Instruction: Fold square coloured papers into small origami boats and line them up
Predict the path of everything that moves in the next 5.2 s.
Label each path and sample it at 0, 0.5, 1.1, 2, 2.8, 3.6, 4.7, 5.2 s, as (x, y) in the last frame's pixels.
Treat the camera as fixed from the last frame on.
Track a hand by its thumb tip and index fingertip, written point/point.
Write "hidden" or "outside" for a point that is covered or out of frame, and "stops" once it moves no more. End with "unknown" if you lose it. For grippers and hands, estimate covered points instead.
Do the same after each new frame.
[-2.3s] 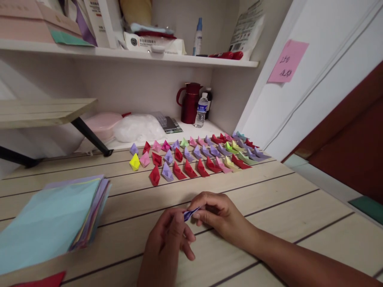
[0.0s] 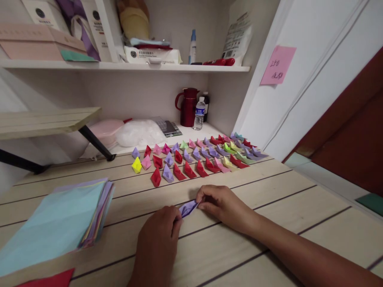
purple origami boat: (188, 208) (187, 210) (187, 212) (192, 216) stops
left hand: (174, 221)/(180, 226) (173, 220)/(178, 228) (174, 221)/(179, 231) (178, 222)/(185, 231) (177, 229)/(187, 235) (180, 223)/(184, 233) (178, 222)/(186, 230) (177, 223)/(187, 231)
right hand: (202, 205)/(200, 206) (201, 208)/(196, 206) (198, 205)/(197, 211) (194, 214)/(197, 213) (198, 223)/(196, 220) (197, 214)/(198, 222) (208, 210)/(204, 209) (202, 215)/(204, 217)

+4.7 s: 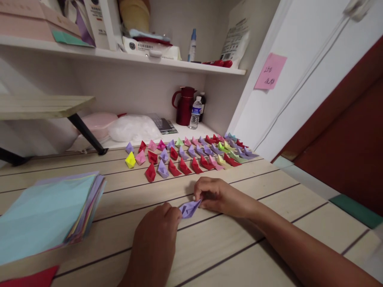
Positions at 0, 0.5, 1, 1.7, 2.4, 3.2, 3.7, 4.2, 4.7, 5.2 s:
purple origami boat: (189, 209) (188, 211) (191, 214) (191, 212) (185, 211) (181, 215) (195, 235) (193, 229) (230, 216) (197, 228)
left hand: (172, 216)/(180, 224) (171, 217)/(181, 225) (172, 221)/(181, 228) (173, 222)/(182, 229) (171, 217)/(177, 226) (165, 201)/(165, 211) (167, 204)/(168, 214) (174, 209)/(178, 208) (189, 217)/(191, 203) (182, 210)/(184, 208)
right hand: (202, 205)/(199, 204) (197, 209)/(199, 211) (195, 215)/(191, 213) (198, 216)/(194, 210) (197, 206)/(196, 210) (195, 209)/(192, 213) (195, 210)/(192, 220) (195, 210)/(194, 216) (200, 208)/(208, 207) (194, 205)/(195, 212)

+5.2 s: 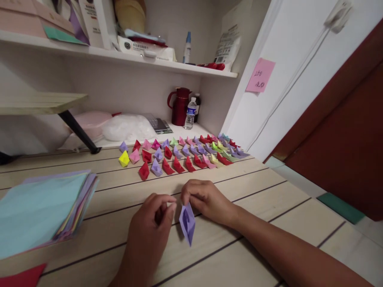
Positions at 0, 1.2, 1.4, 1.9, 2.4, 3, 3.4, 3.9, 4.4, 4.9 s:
purple origami boat: (187, 222) (167, 219) (164, 220) (163, 201) (140, 160) (129, 180) (127, 184) (129, 185) (135, 177) (134, 176)
left hand: (173, 205)/(175, 204) (165, 199)/(159, 198) (152, 188)/(152, 198) (115, 182)/(123, 194) (176, 226)/(179, 231) (176, 223)/(180, 220) (177, 222)/(179, 223) (180, 227)/(186, 219) (179, 222)/(183, 222) (178, 219)/(180, 220)
right hand: (185, 201)/(186, 208) (186, 210)/(176, 203) (183, 213)/(179, 213) (178, 201)/(179, 204) (148, 163)/(147, 164) (130, 184)/(134, 186) (135, 176)/(142, 184) (119, 200)/(132, 187) (138, 186)/(138, 184) (131, 180)/(138, 182)

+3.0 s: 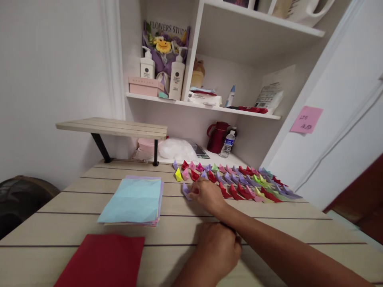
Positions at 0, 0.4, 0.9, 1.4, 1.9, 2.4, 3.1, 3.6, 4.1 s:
red square paper sheet: (105, 261) (105, 261) (105, 261) (105, 261) (105, 261) (105, 261) (105, 261) (83, 283) (92, 283)
left hand: (237, 239)/(237, 240) (238, 240)/(236, 243) (241, 245)/(244, 241) (240, 241)/(240, 243) (239, 237)/(237, 240) (235, 237)/(236, 237) (242, 245)/(232, 242) (238, 238)/(235, 252) unknown
right hand: (191, 194)/(193, 196) (198, 188)/(203, 196) (184, 205)/(191, 197) (194, 198)/(194, 197) (197, 190)/(199, 194) (217, 209)/(220, 223) outside outside (99, 273)/outside

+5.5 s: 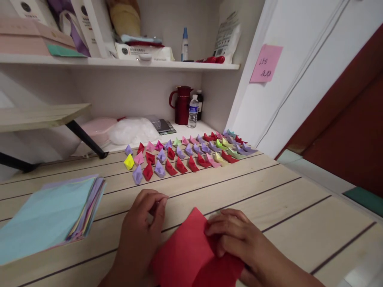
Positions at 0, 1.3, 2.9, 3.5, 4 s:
red square paper sheet: (194, 255) (187, 240) outside outside outside
left hand: (166, 201)/(167, 204) (177, 221)/(187, 223) unknown
right hand: (225, 256)/(221, 261) (204, 225)/(197, 203) outside outside (213, 283)/(220, 273)

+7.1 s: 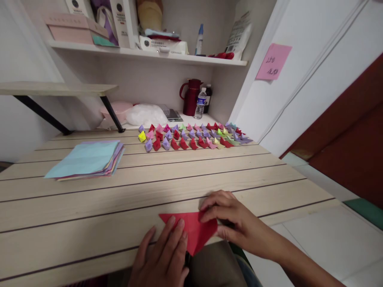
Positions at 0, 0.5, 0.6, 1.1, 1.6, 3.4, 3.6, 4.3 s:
red square paper sheet: (191, 228) (187, 221) (186, 222) (185, 221) (186, 221) (186, 215) (175, 186) (183, 178)
left hand: (186, 255)/(189, 238) (186, 253)/(187, 231) (189, 255)/(187, 231) (189, 252)/(196, 230) (188, 249)/(194, 231) (178, 203)/(170, 215) (178, 174)/(172, 179) (182, 165)/(176, 172)
right hand: (209, 231)/(203, 227) (194, 216)/(201, 211) (194, 215)/(201, 210) (192, 216)/(198, 205) (217, 214)/(207, 192) (195, 206)/(200, 207) (179, 172)/(186, 171) (182, 158)/(187, 165)

